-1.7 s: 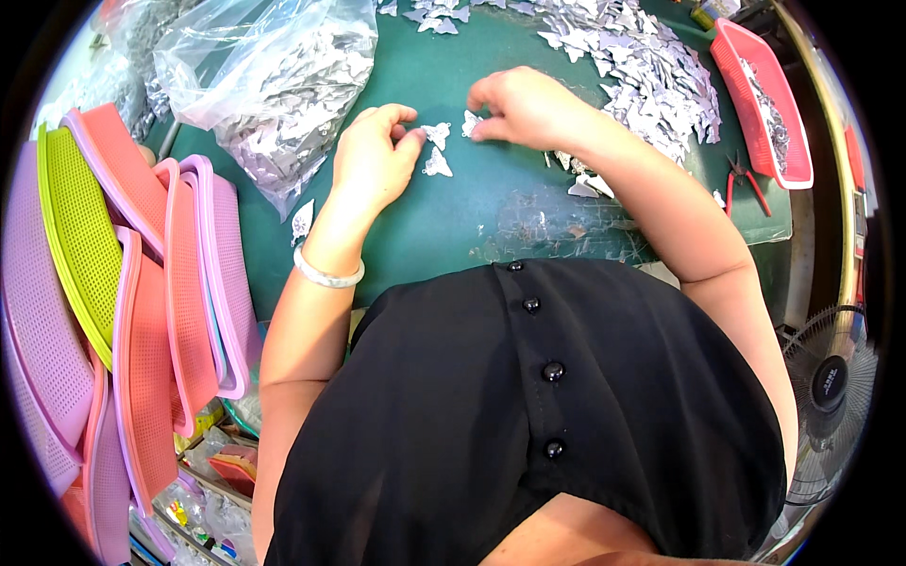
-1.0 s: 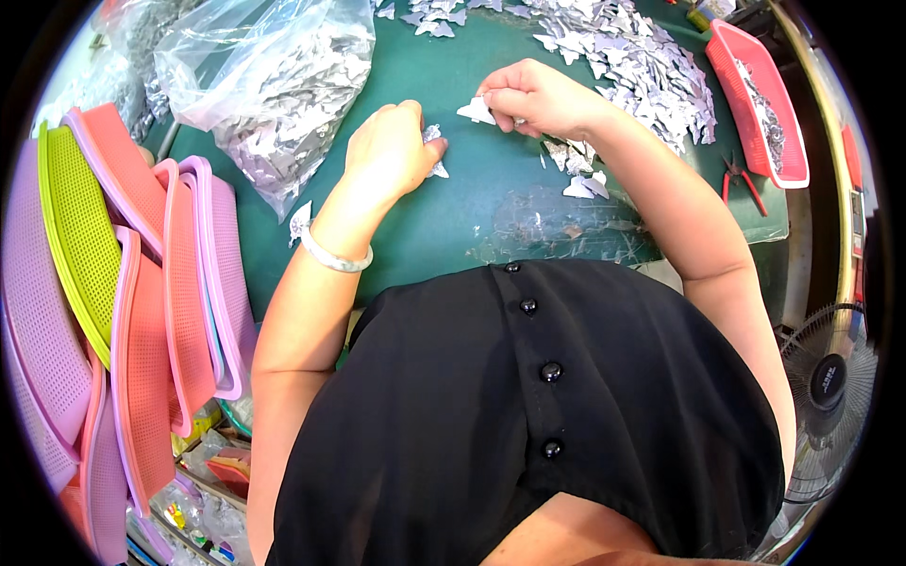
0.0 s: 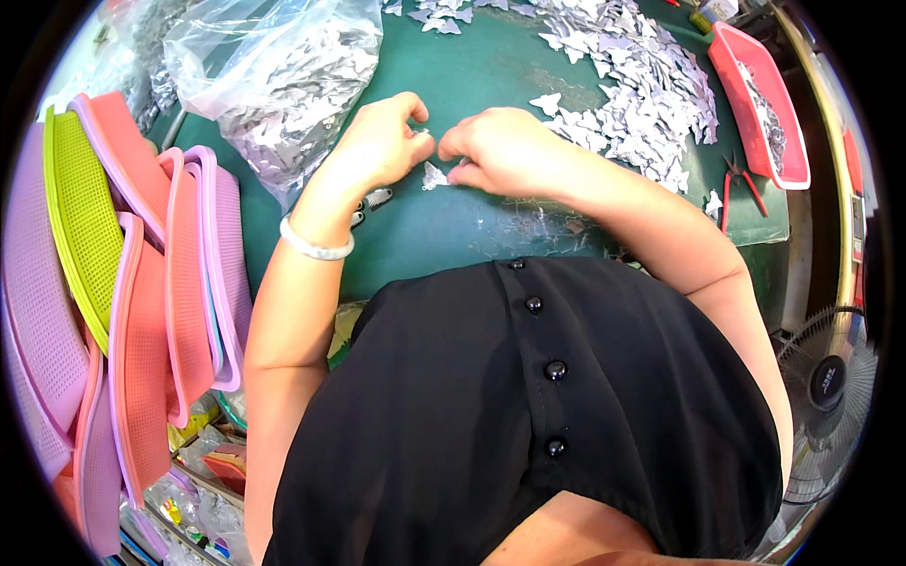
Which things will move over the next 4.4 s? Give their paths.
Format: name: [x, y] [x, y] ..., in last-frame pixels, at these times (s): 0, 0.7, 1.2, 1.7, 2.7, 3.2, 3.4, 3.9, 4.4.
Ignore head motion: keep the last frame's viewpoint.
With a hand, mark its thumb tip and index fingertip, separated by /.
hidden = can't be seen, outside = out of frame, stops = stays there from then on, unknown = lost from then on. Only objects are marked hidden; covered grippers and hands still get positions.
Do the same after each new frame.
silver butterfly-shaped metal piece: [424, 134] [392, 132] [407, 141] hidden hidden hidden hidden hidden hidden
silver butterfly-shaped metal piece: [435, 177] [455, 151] [470, 133] hidden hidden hidden hidden hidden hidden
left hand: [420, 141]/[419, 122] [385, 123]/[381, 128] [392, 118]/[416, 122] [445, 78]/[498, 73] [261, 26]/[260, 26] [563, 170]/[551, 145] [553, 164]/[547, 141] [538, 172]/[528, 145] [525, 169]/[530, 152]
right hand: [455, 179]/[458, 161] [440, 183]/[447, 177] [479, 113]/[477, 127] [495, 147]/[474, 142] [590, 198]/[582, 179] [655, 155]/[647, 150] [624, 155]/[618, 151] [571, 170]/[579, 161] [562, 169]/[577, 161]

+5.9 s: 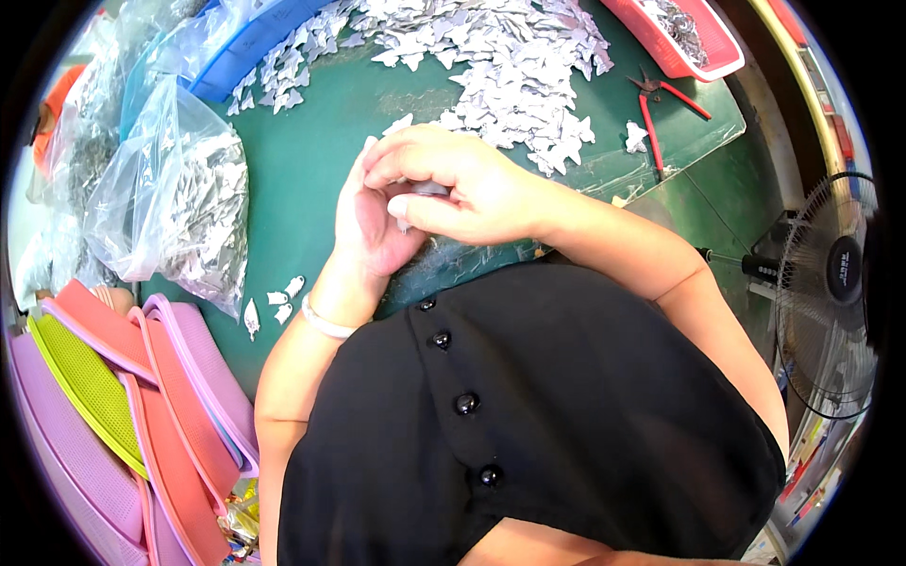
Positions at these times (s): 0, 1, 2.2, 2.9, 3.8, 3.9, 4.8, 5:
handful of silver butterfly pieces: [425, 190] [466, 210] [472, 156] [428, 182] hidden hidden [432, 119] [414, 109]
left hand: [365, 140]/[416, 127] [472, 222]/[456, 207] [468, 164]/[468, 149] [417, 160]/[428, 146] [479, 108]/[459, 93] [494, 109]/[468, 94] [452, 82]/[450, 101] [408, 76]/[433, 91]
right hand: [407, 199]/[381, 184] [512, 129]/[488, 102] [527, 148]/[506, 124] [534, 114]/[527, 97] [519, 87]/[514, 58] [514, 87]/[512, 67] [565, 32]/[541, 42] [561, 21]/[535, 35]

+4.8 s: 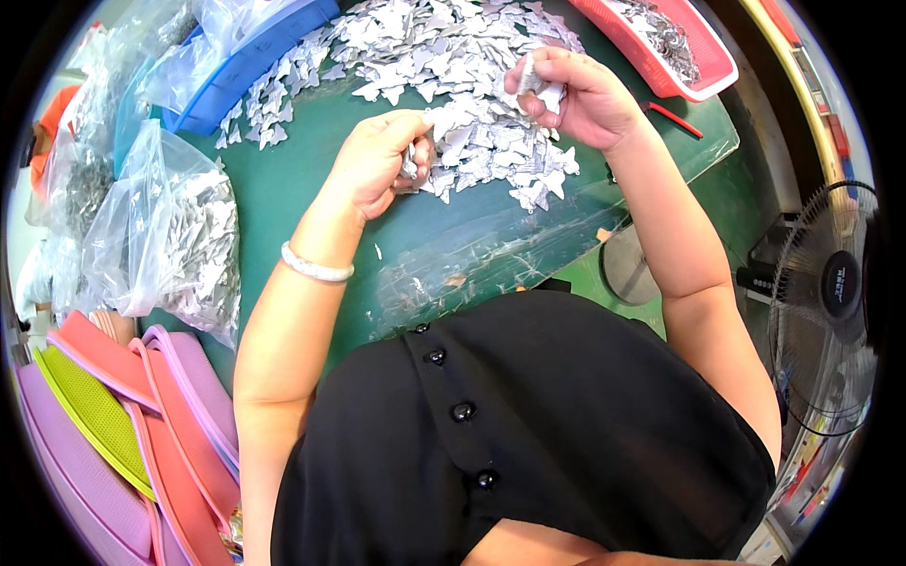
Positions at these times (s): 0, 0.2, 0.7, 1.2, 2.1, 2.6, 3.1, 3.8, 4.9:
handful of silver butterfly pieces: [411, 158] [391, 152] [360, 158] [404, 147] [375, 162] [386, 209] [381, 228] [61, 265] hidden
small bunch of silver butterfly pieces: [542, 88] [535, 88] hidden hidden [514, 115] [469, 183] hidden hidden hidden
left hand: [429, 120]/[428, 139] [383, 117]/[409, 133] [351, 138]/[373, 104] [444, 147]/[434, 139] [410, 156]/[408, 151] [377, 170]/[396, 165] [342, 179]/[401, 171] [48, 255]/[52, 226] [406, 171]/[404, 155]
right hand: [544, 61]/[520, 73] [540, 49]/[512, 66] [469, 142]/[454, 127] [467, 110]/[469, 112] [490, 82]/[476, 91] [434, 162]/[427, 168] [380, 231]/[358, 221] [453, 156]/[433, 138] [448, 119]/[442, 120]

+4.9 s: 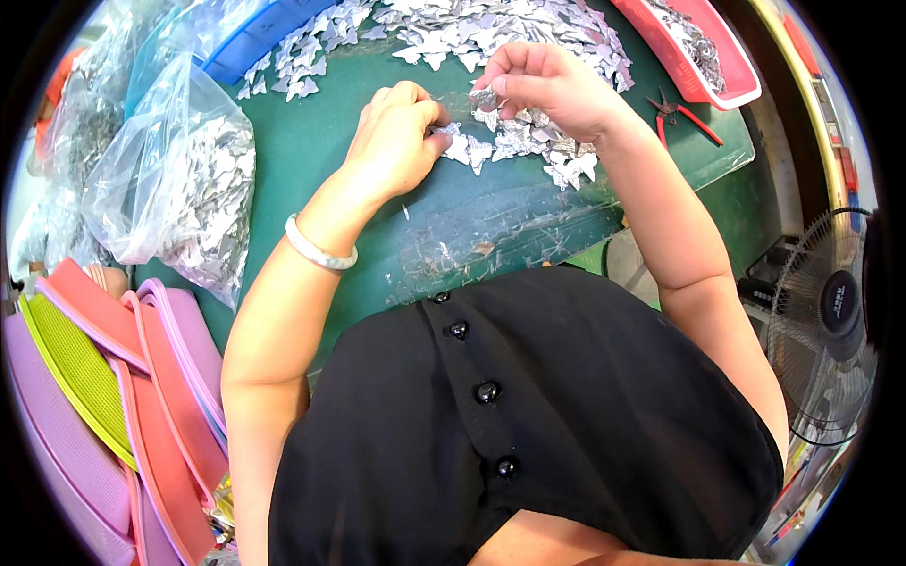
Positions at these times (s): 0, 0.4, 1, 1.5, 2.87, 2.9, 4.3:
silver butterfly-shaped metal piece: [430, 128] [435, 129] [411, 165] hidden hidden hidden hidden
left hand: [439, 136]/[439, 120] [437, 136]/[427, 130] [344, 93]/[415, 114] [458, 175]/[455, 146] [439, 157]/[436, 137] [439, 156]/[437, 136] [419, 139]/[402, 135]
right hand: [493, 88]/[486, 88] [505, 76]/[486, 76] [490, 131]/[483, 110] [493, 157]/[481, 140] [487, 166]/[485, 152] [486, 164]/[484, 150] [498, 128]/[503, 111]

